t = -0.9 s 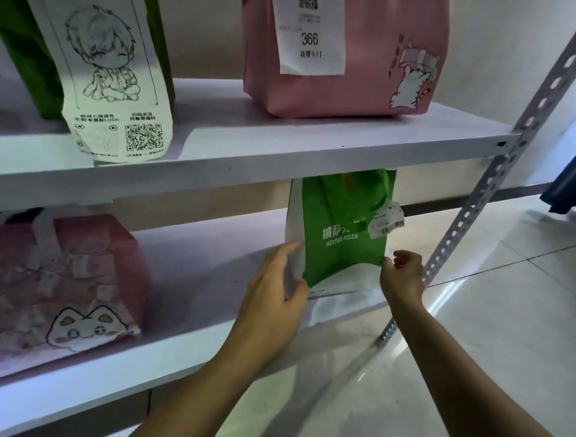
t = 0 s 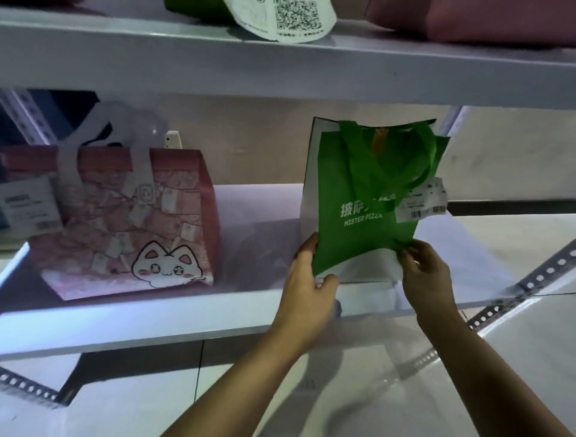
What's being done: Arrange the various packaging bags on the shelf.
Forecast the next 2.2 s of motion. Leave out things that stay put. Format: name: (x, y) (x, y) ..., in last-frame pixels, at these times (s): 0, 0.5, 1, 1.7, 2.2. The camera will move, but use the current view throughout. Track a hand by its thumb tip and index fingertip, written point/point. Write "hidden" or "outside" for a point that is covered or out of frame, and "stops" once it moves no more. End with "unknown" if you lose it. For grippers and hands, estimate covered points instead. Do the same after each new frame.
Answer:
green and white Mister Pizza bag: (369, 204) (336, 202) stops
left hand: (330, 275)/(320, 233) (274, 288)/(268, 246) (201, 306)/(195, 272) (158, 294)/(144, 274) (192, 307)/(181, 274)
right hand: (405, 251)/(400, 240) (375, 257)/(378, 243) (363, 271)/(380, 250) (357, 274)/(382, 255) (360, 276)/(384, 257)

